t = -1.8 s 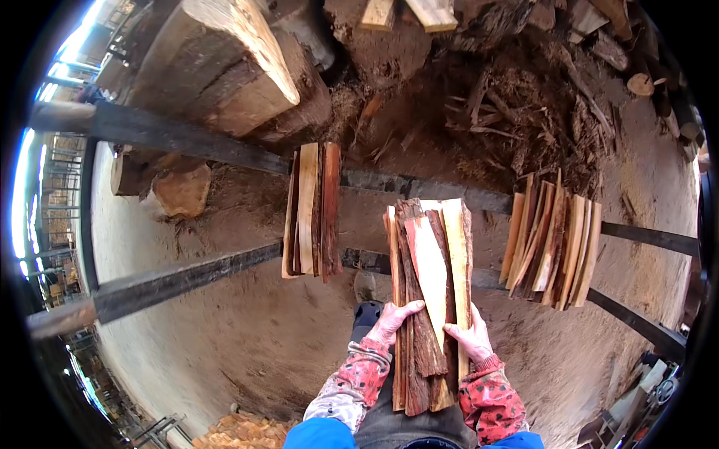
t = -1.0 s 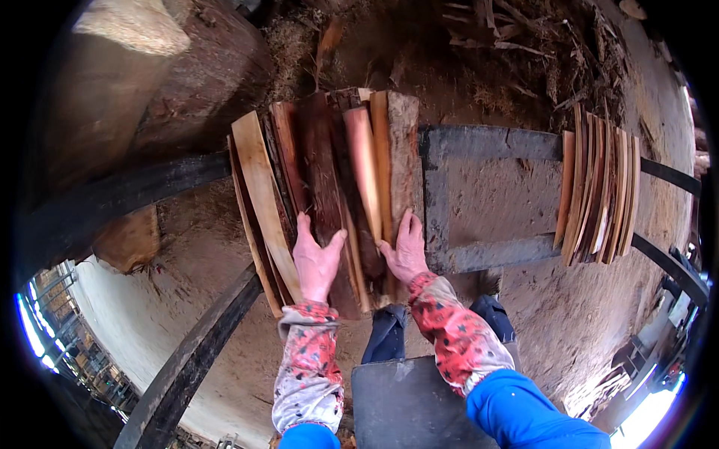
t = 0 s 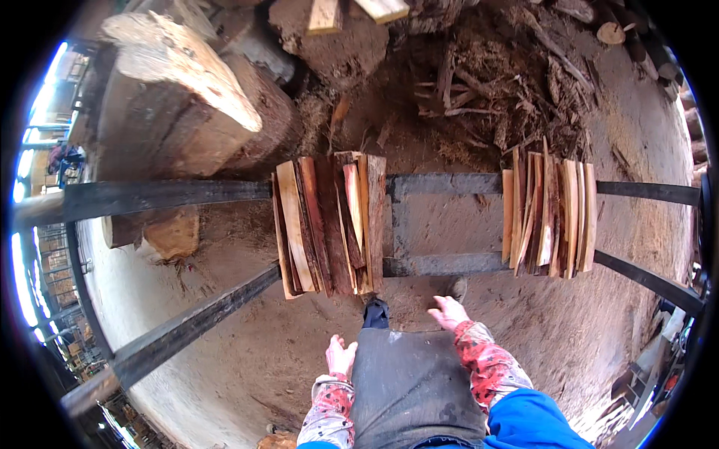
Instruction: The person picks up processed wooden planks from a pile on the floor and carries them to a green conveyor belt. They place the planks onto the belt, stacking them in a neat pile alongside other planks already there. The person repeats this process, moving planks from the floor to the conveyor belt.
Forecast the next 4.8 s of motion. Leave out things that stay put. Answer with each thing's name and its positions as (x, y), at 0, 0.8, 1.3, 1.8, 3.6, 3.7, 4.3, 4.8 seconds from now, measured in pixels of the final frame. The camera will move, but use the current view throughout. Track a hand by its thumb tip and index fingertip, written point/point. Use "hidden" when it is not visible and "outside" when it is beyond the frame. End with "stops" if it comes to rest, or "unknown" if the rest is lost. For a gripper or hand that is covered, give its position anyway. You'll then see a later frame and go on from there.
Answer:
left hand: (355, 345)/(336, 336) (367, 309)/(358, 303) (464, 330)/(456, 326) (531, 331)/(519, 325) (586, 421)/(586, 417) (584, 423)/(583, 420) (561, 438)/(562, 430) outside
right hand: (430, 313)/(436, 297) (463, 395)/(464, 392) (478, 400)/(473, 400) (509, 405)/(502, 405) outside outside outside outside

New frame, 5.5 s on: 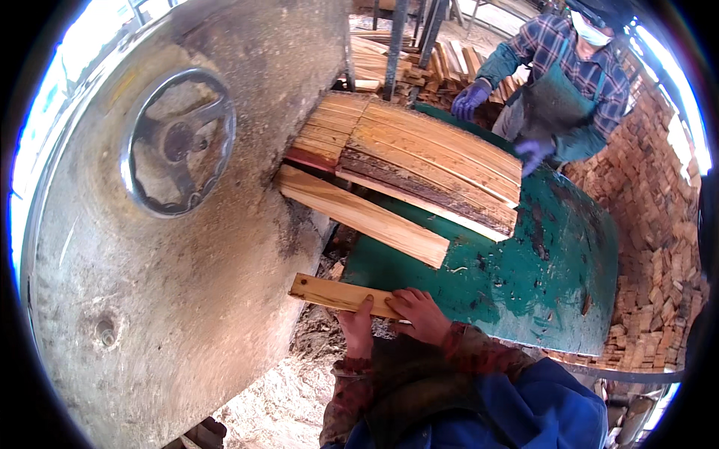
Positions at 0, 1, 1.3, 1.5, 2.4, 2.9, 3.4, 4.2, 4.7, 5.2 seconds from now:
knotted plank with a slanted end: (351, 297) (392, 294) (391, 293) (391, 293) (393, 291) (394, 290) (380, 291) (387, 298) (384, 297) (377, 292)
narrow orange-brown plank: hidden (417, 217) (423, 221) (420, 223) (441, 250) (450, 267) (376, 279) (388, 284) (387, 286) (379, 278)
wide pale plank: (362, 216) (362, 216) (362, 216) (362, 216) (362, 216) (362, 216) (357, 223) (399, 229) (460, 250) (460, 250)
left hand: (369, 297)/(364, 291) (391, 291)/(382, 281) (391, 292)/(381, 282) (394, 291)/(387, 283) (394, 289)/(390, 283) (395, 286)/(392, 282) (393, 283)/(393, 280) (392, 285)/(391, 281) (389, 286)/(385, 281) (387, 286)/(383, 281)
right hand: (398, 320)/(392, 297) (476, 254)/(478, 235) (463, 258)/(467, 234) (470, 264)/(475, 240) (480, 304)/(489, 280) (506, 302)/(507, 301) (425, 283)/(426, 266) (475, 262)/(470, 261) (534, 263)/(537, 259) (428, 320)/(428, 296)

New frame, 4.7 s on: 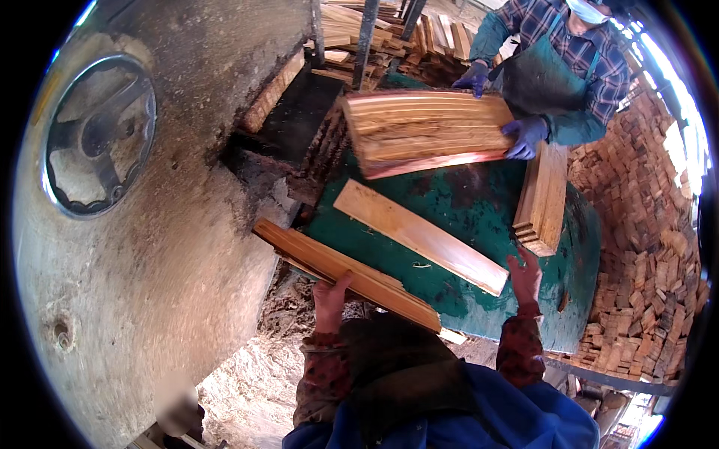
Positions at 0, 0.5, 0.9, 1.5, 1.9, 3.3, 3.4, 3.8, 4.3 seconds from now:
knotted plank with a slanted end: (343, 284) (335, 279) (329, 273) (327, 270) (320, 259) (331, 264) (331, 266) (333, 266) (339, 280)
narrow orange-brown plank: (346, 272) (337, 264) (328, 262) (327, 260) (321, 251) (336, 255) (336, 257) (337, 257) hidden
dark bark slab: hidden hidden hidden hidden hidden (307, 157) (311, 157) (298, 181) (325, 249)
left hand: (348, 272)/(345, 266) (347, 273)/(343, 266) (345, 272)/(341, 270) (348, 270)/(346, 267) (339, 264)/(342, 262) (340, 260)/(344, 257) (340, 260)/(343, 256) (335, 258)/(339, 255) (326, 254)/(333, 252)
right hand: (509, 255)/(513, 251) (388, 313)/(389, 286) (382, 310)/(377, 282) (383, 308)/(379, 279) (372, 305)/(369, 276) (267, 159)/(264, 142) (274, 160)/(272, 150) (326, 210)/(332, 209) (373, 276)/(376, 279)

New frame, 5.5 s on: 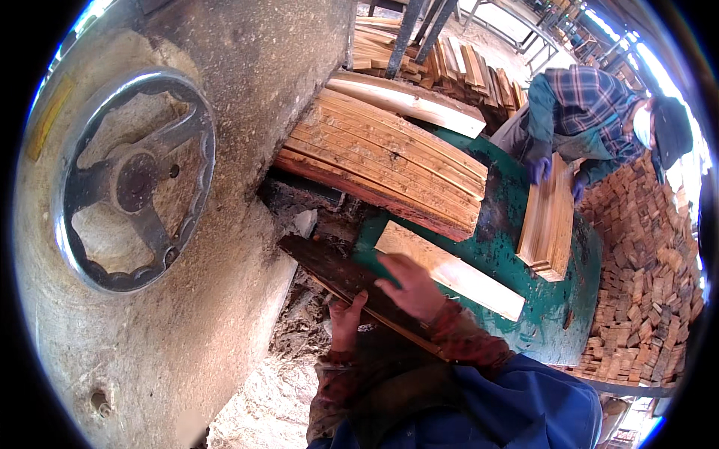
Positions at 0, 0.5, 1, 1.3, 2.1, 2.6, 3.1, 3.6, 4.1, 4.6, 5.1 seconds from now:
smooth orange plank with reddish edge: (371, 193) (372, 198) (389, 207) (398, 212) (369, 277) (373, 282) (372, 283) (364, 284) (362, 283) (361, 285) (365, 291)
red-streaked bark slab: hidden hidden hidden (308, 177) (308, 177) (308, 177) (308, 177) (308, 177) (334, 193) (330, 209) (338, 251)
right hand: (383, 281)/(384, 256) (414, 237)/(418, 212) (429, 227)/(429, 207) (438, 230)/(440, 215) (408, 300)/(408, 286) (394, 311)/(394, 299) (394, 309)/(393, 296) (393, 237)/(403, 207) (402, 226)/(420, 201) (385, 226)/(392, 202) (408, 246)/(411, 226)

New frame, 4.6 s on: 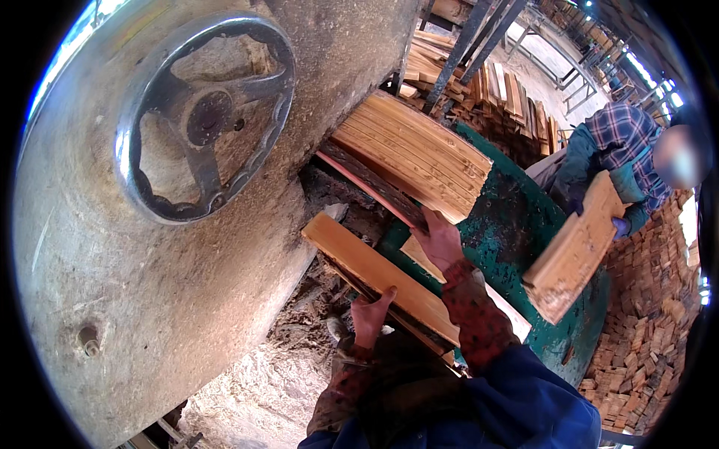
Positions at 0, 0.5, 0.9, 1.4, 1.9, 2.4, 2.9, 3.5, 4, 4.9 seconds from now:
red-streaked bark slab: (382, 193) (386, 230) (410, 272) (415, 266) (423, 271) (423, 277) (421, 280) (396, 280) (375, 272) (367, 279)
pair of brown bark strips: hidden hidden hidden hidden hidden hidden (353, 158) (353, 158) (360, 173) (362, 179)
right hand: (414, 230)/(424, 209) (433, 253)/(438, 235) (450, 307)/(451, 300) (428, 322)/(433, 292) (423, 314)/(417, 288) (424, 318)/(420, 296) (419, 314)/(418, 293) (392, 251)/(401, 224) (384, 207)/(402, 185) (368, 196)/(377, 177)

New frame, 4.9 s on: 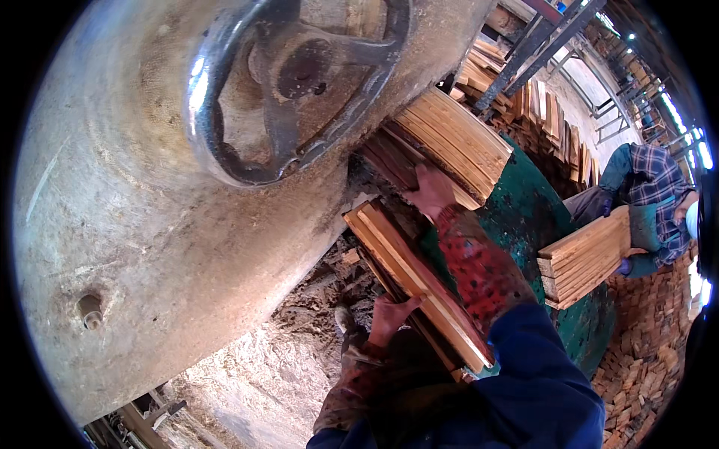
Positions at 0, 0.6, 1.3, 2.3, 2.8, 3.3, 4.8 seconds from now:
smooth orange plank with reddish edge: (413, 288) (411, 293) (417, 298) (413, 295) (410, 291) (411, 304) (409, 305)
pair of brown bark strips: (413, 174) (459, 256) (458, 312) (445, 286) (437, 276) (439, 293) (450, 283)
left hand: (421, 297)/(417, 291) (417, 293)/(411, 283) (413, 282)/(403, 283) (412, 280)/(402, 273) (411, 284)/(403, 276) (413, 299)/(405, 291) (411, 301)/(400, 294)
right hand: (408, 192)/(420, 174) (484, 320)/(492, 307) (499, 363)/(504, 356) (450, 302)/(456, 272) (439, 287)/(446, 263) (440, 303)/(447, 280) (461, 282)/(474, 263)

